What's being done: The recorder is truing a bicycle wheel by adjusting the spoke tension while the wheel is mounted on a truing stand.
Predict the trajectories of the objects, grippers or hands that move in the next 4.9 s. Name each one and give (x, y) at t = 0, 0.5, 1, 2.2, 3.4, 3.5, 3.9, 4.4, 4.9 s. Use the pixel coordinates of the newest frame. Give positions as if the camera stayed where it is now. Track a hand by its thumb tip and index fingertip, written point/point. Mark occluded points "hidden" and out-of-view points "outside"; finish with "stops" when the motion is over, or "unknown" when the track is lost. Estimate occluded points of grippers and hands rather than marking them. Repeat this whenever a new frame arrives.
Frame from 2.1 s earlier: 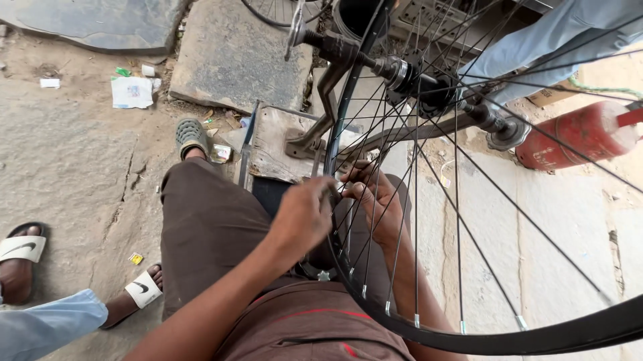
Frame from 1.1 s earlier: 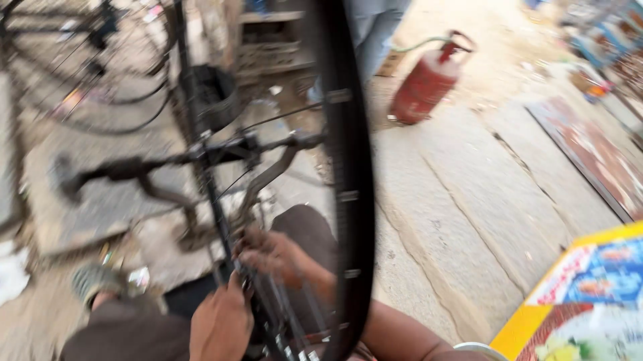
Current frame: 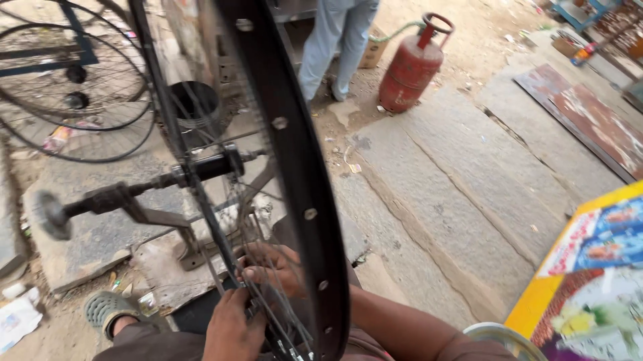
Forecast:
black spoked bicycle wheel: (213, 165) (223, 159) (200, 166) (241, 146) (230, 160) (230, 159) (234, 156) (218, 161) (220, 156)
round metal spoke wrench: hidden (228, 309) (106, 132) (124, 247) hidden hidden hidden hidden hidden
left hand: (259, 309)/(245, 292) (230, 321)/(239, 315) (90, 151)/(96, 140) (122, 246)/(129, 245) (231, 295)/(213, 283) (231, 298)/(209, 284) (231, 296)/(216, 287) (229, 295)/(205, 275) (228, 297)/(203, 277)
right hand: (246, 271)/(236, 265) (256, 269)/(244, 288) (196, 2)/(191, 51) (259, 285)/(270, 290) (296, 328)/(269, 307) (298, 334)/(276, 310) (310, 330)/(284, 312) (297, 356)/(271, 325) (286, 355)/(275, 321)

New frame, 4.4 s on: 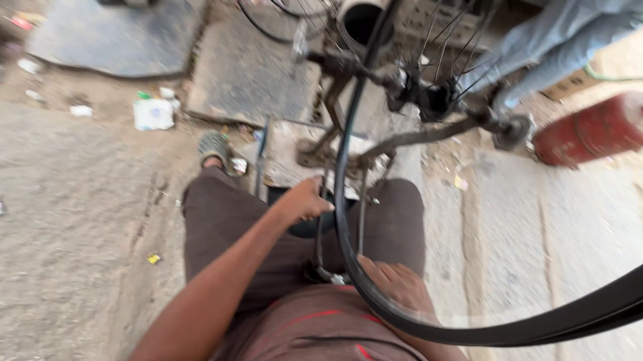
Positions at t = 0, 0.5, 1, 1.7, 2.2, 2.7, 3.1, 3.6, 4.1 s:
round metal spoke wrench: hidden hidden hidden hidden hidden hidden (337, 236) (355, 243) (350, 231)
left hand: (331, 208)/(319, 178) (331, 209)/(317, 179) (330, 209)/(318, 181) (331, 208)/(320, 186) (331, 208)/(317, 181) (332, 208)/(320, 194) (349, 240)/(352, 231) (348, 237)/(360, 224) (340, 219)/(351, 216)
right hand: (367, 295)/(364, 257) (361, 286)/(365, 255) (364, 290)/(365, 255) (367, 291)/(364, 256) (366, 271)/(360, 253) (405, 279)/(386, 268) (374, 214)/(363, 176) (375, 214)/(370, 168) (376, 211)/(373, 169)

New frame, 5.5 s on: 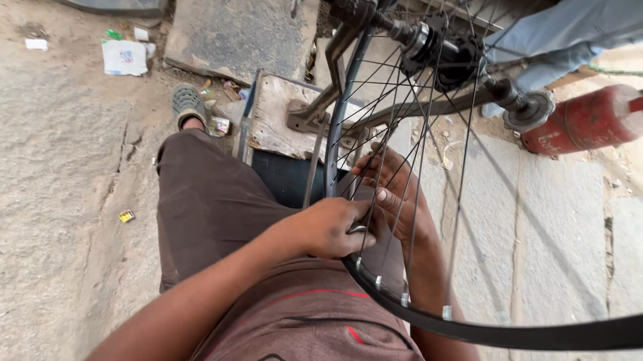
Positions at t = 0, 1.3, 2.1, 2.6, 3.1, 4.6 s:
black spoked bicycle wheel: (444, 54) (439, 53) (435, 59) (435, 62) (436, 62) (429, 61)
round metal spoke wrench: (358, 228) hidden hidden (345, 200) hidden hidden
left hand: (372, 244)/(368, 219) (343, 204)/(339, 199) (357, 221)/(340, 199) (346, 209)/(357, 202) (349, 193)/(355, 173) (347, 224)/(348, 206)

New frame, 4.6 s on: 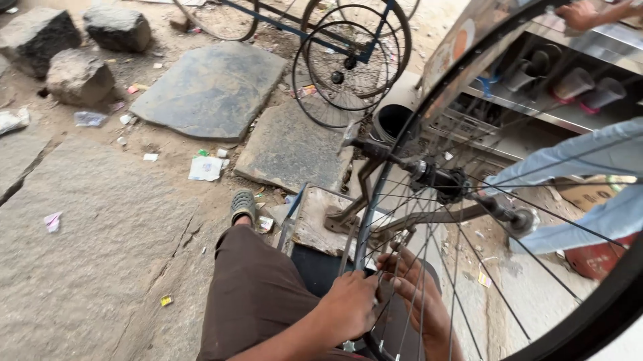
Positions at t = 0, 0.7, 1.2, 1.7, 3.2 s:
black spoked bicycle wheel: (440, 180) (423, 183) (438, 177) (420, 174) (430, 194)
round metal spoke wrench: hidden (341, 320) (394, 119) hidden hidden
left hand: (376, 316)/(377, 298) (330, 311)/(342, 305) (391, 120)/(379, 117) unknown
right hand: (396, 280)/(392, 246) (394, 289)/(377, 268) (495, 155)/(477, 165) (526, 128)/(508, 128) (367, 291)/(368, 295)

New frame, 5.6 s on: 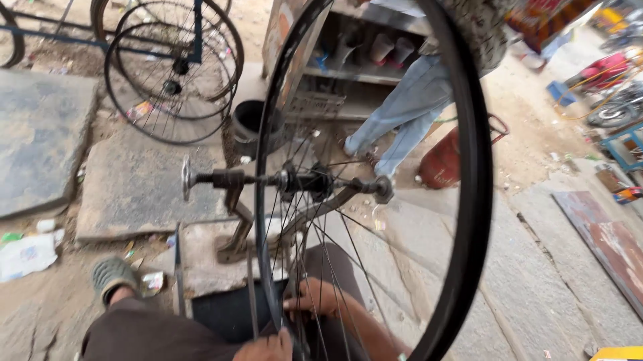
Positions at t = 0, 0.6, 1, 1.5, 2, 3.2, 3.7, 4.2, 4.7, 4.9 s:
black spoked bicycle wheel: (306, 182) (305, 180) (307, 179) (309, 175) (306, 177) (308, 164) (306, 175) (305, 177) (306, 179) (307, 182)
round metal spoke wrench: hidden hidden hidden (257, 338) (288, 329) hidden hidden (301, 338) hidden hidden
left hand: outside/(283, 352) outside outside (254, 338)/(264, 320) (282, 330)/(287, 312) unknown
right hand: (284, 306)/(298, 313) (286, 305)/(294, 315) (284, 306)/(294, 318) (290, 298)/(282, 265) (284, 295)/(270, 277) (293, 256)/(279, 252) (317, 272)/(298, 262) (311, 294)/(296, 280) (307, 288)/(293, 277) (301, 288)/(292, 276)

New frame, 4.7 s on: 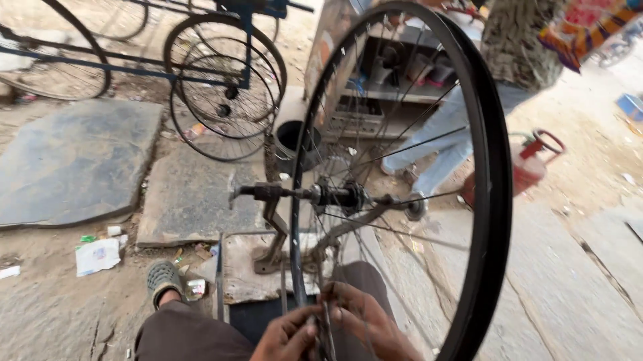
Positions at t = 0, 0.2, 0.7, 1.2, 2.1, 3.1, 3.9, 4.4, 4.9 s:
black spoked bicycle wheel: (340, 198) (341, 200) (341, 198) (342, 201) (339, 200) (334, 200) (325, 211) (335, 210) (334, 210)
left hand: (308, 320)/(318, 310) (314, 323)/(319, 307) (319, 339)/(315, 310) (313, 337)/(322, 336) (312, 313)/(320, 298) (318, 343)/(318, 330) (308, 360)/(305, 338) unknown
right hand: (337, 305)/(323, 293) (331, 305)/(323, 293) (333, 306)/(323, 293) (333, 309)/(319, 296) (327, 307)/(318, 294) (318, 297)/(314, 284) (325, 311)/(323, 303) (329, 310)/(321, 293) (321, 307)/(315, 290)

